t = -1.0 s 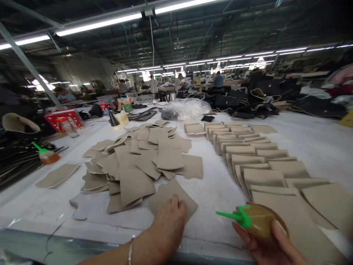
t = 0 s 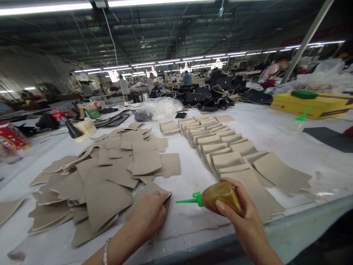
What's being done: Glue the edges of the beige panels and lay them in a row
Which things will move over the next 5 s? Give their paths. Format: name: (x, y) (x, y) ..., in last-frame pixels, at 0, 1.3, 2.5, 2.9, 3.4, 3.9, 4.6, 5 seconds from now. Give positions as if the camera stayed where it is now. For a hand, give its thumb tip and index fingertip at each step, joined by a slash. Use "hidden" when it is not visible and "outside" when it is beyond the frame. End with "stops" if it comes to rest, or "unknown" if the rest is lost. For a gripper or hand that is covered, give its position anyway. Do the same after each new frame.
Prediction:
glue bottle with green nozzle: (219, 197) (199, 193) (196, 216) (200, 211) (194, 222) (197, 216) (203, 204) (204, 194)
left hand: (161, 206)/(169, 205) (165, 200)/(173, 199) (165, 199)/(173, 192) (165, 200)/(173, 191) (165, 199)/(172, 191) (165, 199)/(172, 192) (165, 198)/(173, 194) (165, 198)/(175, 194)
right hand: (218, 199)/(222, 183) (194, 199)/(200, 181) (192, 219)/(196, 197) (194, 219)/(198, 196) (193, 226)/(196, 200) (194, 222)/(197, 197) (199, 208)/(203, 188) (200, 199)/(205, 182)

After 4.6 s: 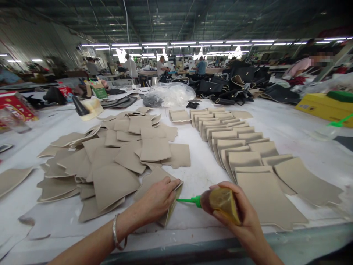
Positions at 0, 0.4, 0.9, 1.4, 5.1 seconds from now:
glue bottle with green nozzle: (219, 203) (221, 193) (220, 189) (213, 219) (251, 195)
beige panel: (159, 194) (159, 194) (159, 194) (158, 193) (181, 126)
left hand: (175, 190)/(183, 186) (175, 190)/(185, 187) (176, 189)/(185, 188) (174, 190)/(184, 181) (160, 207)/(169, 208)
right hand: (214, 206)/(220, 186) (216, 197)/(223, 180) (216, 194)/(223, 178) (213, 219)/(215, 198) (261, 190)/(241, 182)

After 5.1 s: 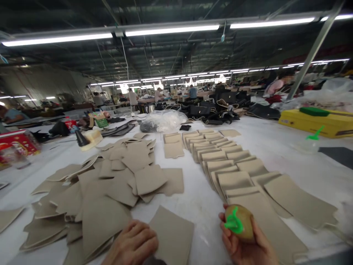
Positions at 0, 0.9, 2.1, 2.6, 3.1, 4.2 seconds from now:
glue bottle with green nozzle: (239, 223) (232, 225) (228, 226) (206, 219) (190, 216) (193, 210)
beige panel: (170, 237) (148, 243) (126, 239) (142, 233) (140, 229) (142, 229)
left hand: (147, 245)/(158, 246) (161, 245)/(160, 223) (144, 237)/(152, 221) (155, 231)/(166, 223) (154, 230)/(166, 225) (156, 228)/(165, 226)
right hand: (246, 215)/(230, 208) (237, 217)/(230, 209) (234, 221)/(226, 210) (201, 222)/(208, 199) (183, 223)/(188, 199) (186, 215)/(194, 195)

